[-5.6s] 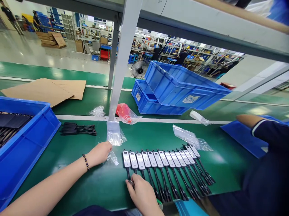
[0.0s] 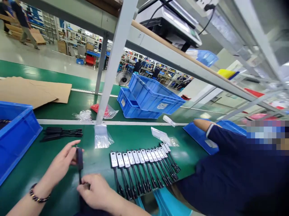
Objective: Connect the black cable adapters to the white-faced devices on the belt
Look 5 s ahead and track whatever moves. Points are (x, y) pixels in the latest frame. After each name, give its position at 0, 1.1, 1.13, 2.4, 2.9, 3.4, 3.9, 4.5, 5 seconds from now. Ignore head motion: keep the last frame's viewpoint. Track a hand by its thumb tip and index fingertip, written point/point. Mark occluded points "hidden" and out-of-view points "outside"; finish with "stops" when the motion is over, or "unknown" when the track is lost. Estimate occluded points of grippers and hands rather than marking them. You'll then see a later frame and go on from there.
white-faced device with black cable: (80, 158) (73, 161) (73, 161) (59, 160) (55, 159) (99, 158) (98, 162) (95, 160) (95, 160)
white-faced device with black cable: hidden (52, 139) (52, 139) (52, 139) (52, 139) (52, 139) (52, 139) (68, 147) (76, 161)
left hand: (76, 149)/(78, 144) (80, 163)/(88, 166) (80, 163)/(88, 166) (69, 161)/(78, 160) (65, 160)/(76, 157) (91, 164)/(95, 163) (57, 140)/(64, 140) (66, 151)/(65, 149) (67, 160)/(83, 167)
right hand: (81, 189)/(84, 193) (92, 158)/(94, 163) (92, 158)/(94, 164) (88, 160)/(94, 167) (81, 180)/(86, 183) (112, 183)/(114, 189) (112, 181)/(115, 189) (111, 175)/(117, 183) (101, 171)/(105, 176)

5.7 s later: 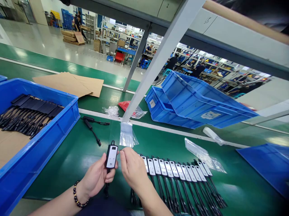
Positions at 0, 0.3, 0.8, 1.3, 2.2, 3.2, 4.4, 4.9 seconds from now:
white-faced device with black cable: (112, 157) (112, 157) (113, 157) (97, 148) (126, 156) (136, 162) stops
white-faced device with black cable: (88, 124) (88, 124) (88, 124) (88, 124) (88, 124) (88, 124) (117, 155) (119, 160)
left hand: (107, 155)/(117, 160) (109, 157)/(116, 162) (110, 157)/(117, 162) (95, 149)/(102, 146) (119, 159)/(118, 155) (92, 128)/(82, 126) (113, 161)/(109, 141) (114, 154)/(124, 160)
right hand: (123, 153)/(122, 157) (121, 151)/(122, 156) (120, 149)/(124, 159) (116, 153)/(118, 157) (129, 184)/(133, 192) (140, 182)/(148, 191) (134, 177)/(141, 185) (141, 164)/(137, 167)

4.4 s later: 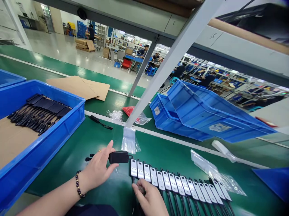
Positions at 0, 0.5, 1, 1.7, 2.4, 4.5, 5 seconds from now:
white-faced device with black cable: (119, 157) (120, 163) (122, 164) (121, 164) (94, 151) hidden hidden
white-faced device with black cable: (95, 119) (95, 119) (95, 119) (95, 119) (95, 119) (99, 124) (95, 136)
left hand: (114, 163)/(111, 143) (115, 156)/(125, 164) (118, 160)/(124, 165) (118, 160)/(123, 165) (93, 150)/(99, 149) (106, 127)/(103, 123) (95, 127)/(109, 134)
right hand: (134, 183)/(140, 193) (142, 170)/(138, 172) (131, 158)/(131, 165) (129, 157)/(131, 167) (117, 154)/(122, 154) unknown

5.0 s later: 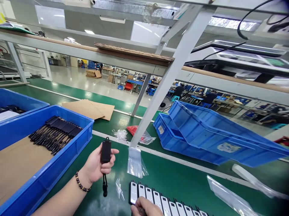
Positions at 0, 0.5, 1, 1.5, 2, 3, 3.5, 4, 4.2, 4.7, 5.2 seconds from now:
white-faced device with black cable: (106, 152) (111, 164) (123, 181) (123, 182) (115, 175) (97, 161) (97, 162) (102, 164) (98, 160) (103, 166) (114, 174)
bunch of clear protective film strips: (120, 189) (120, 189) (120, 189) (120, 189) (120, 189) (123, 146) (122, 133) (122, 135) (120, 136) (123, 132) (123, 132)
left hand: (105, 144)/(117, 151) (111, 157)/(116, 163) (121, 173)/(128, 182) (121, 175)/(127, 185) (113, 168)/(120, 172) (97, 156)/(101, 157) (94, 155)/(100, 156) (99, 156)/(107, 160) (94, 154)/(102, 156) (99, 158)/(106, 162) unknown

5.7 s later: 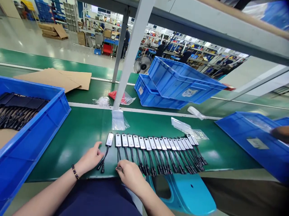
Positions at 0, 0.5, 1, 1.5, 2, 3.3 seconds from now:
left hand: (105, 153)/(103, 143) (105, 161)/(109, 145) (111, 158)/(112, 147) (111, 147)/(110, 141) (116, 170)/(117, 165) (112, 165)/(118, 161)
right hand: (119, 169)/(120, 170) (135, 170)/(137, 174) (141, 179)/(143, 183) (141, 181)/(143, 184) (137, 179)/(140, 183) (134, 168)/(136, 169)

